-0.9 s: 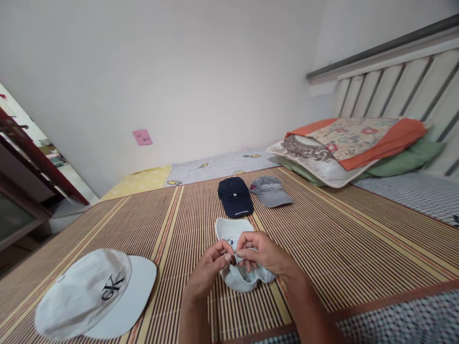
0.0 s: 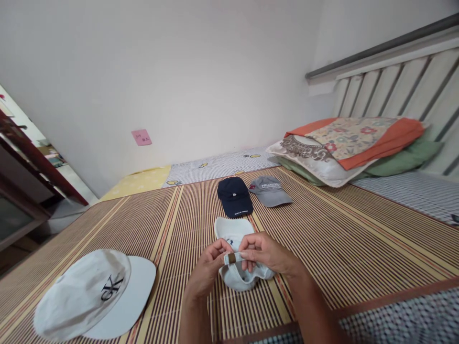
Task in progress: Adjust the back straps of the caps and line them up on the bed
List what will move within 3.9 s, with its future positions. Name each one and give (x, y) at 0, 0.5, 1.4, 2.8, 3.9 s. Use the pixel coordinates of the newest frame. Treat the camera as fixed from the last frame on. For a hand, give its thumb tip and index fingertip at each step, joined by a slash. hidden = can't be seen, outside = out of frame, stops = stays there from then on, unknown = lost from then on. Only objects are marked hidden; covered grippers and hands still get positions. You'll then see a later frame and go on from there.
right hand: (237, 256)/(241, 257) (247, 256)/(245, 253) (244, 257)/(244, 258) (246, 246)/(244, 251) (256, 272)/(251, 265)

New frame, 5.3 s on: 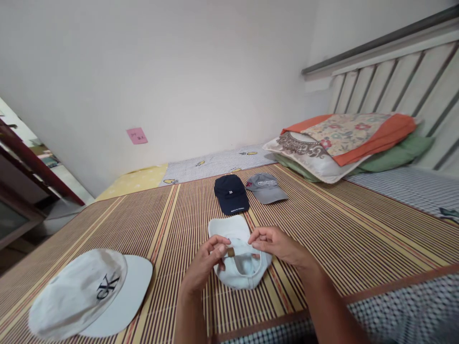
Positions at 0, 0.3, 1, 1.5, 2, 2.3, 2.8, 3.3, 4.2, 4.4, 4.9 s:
left hand: (226, 245)/(229, 248) (234, 254)/(230, 258) (233, 252)/(226, 259) (232, 251)/(227, 255) (233, 257)/(231, 254) (231, 251)/(228, 253) (233, 254)/(230, 250) (230, 249)/(226, 255) (229, 249)/(227, 249) (231, 252)/(227, 246) (233, 252)/(229, 248)
right hand: (250, 246)/(251, 245) (250, 248)/(251, 246) (249, 256)/(252, 253) (248, 249)/(251, 251) (248, 249)/(249, 249) (248, 251)/(249, 249) (247, 247)/(249, 250) (245, 256)/(248, 257) (248, 253)/(251, 253) (246, 252)/(248, 254) (245, 255)/(247, 258)

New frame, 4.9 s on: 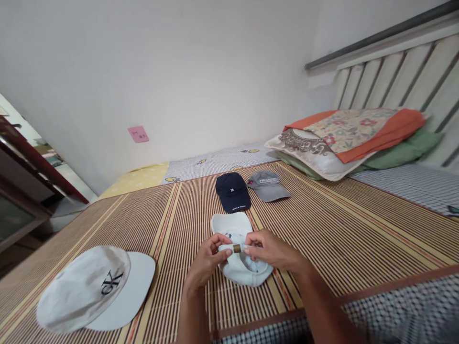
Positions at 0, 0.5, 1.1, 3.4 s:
white cap with navy pony logo: (240, 250) (239, 249) (235, 249) (205, 299)
left hand: (234, 250)/(230, 245) (233, 246)/(231, 244) (222, 249)/(218, 254) unknown
right hand: (246, 252)/(248, 256) (248, 244)/(251, 250) (247, 254)/(253, 257) (233, 316)/(247, 311)

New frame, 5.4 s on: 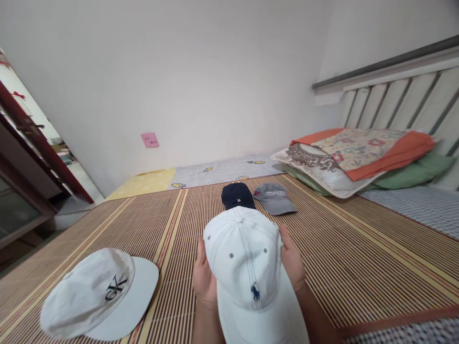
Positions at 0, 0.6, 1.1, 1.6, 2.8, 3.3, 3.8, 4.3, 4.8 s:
white cap with navy pony logo: (249, 272) (251, 273) (253, 272) (250, 275) (265, 272) (272, 270) (304, 267) (318, 263) (303, 254)
left hand: (203, 239)/(222, 228) (202, 245)/(224, 231) (212, 239)/(226, 228) (210, 238)/(229, 228) (212, 238)/(232, 230) (219, 238)/(242, 229) (258, 272)/(274, 261) (289, 296)/(298, 274) (278, 283)/(285, 257)
right hand: (277, 224)/(260, 219) (275, 223)/(254, 218) (280, 222)/(257, 219) (271, 221)/(254, 215) (282, 221)/(269, 216) (281, 220)/(273, 215) unknown

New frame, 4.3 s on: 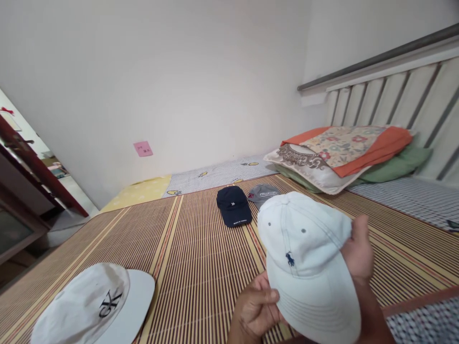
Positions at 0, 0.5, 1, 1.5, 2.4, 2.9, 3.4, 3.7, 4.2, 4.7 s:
white cap with navy pony logo: (307, 262) (292, 254) (236, 229) (209, 223) (198, 205) (197, 212) (198, 214) (198, 214) (195, 205) (197, 208)
left hand: (280, 297)/(289, 274) (269, 285)/(276, 259) (226, 259)/(220, 234) (203, 247)/(193, 232) (195, 221)/(191, 213) (189, 229)/(188, 224) (188, 229)/(191, 230) (193, 234)/(194, 231) (188, 219)/(190, 218) unknown

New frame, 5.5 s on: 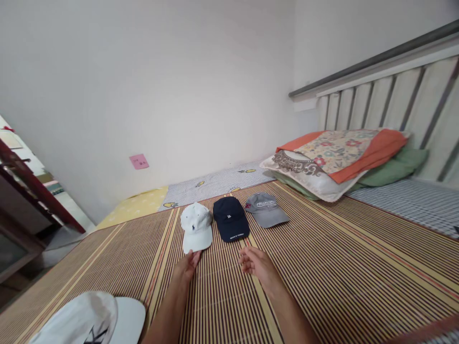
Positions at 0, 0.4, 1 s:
right hand: (241, 246)/(240, 254) (239, 248)/(239, 255) (239, 255)/(238, 262)

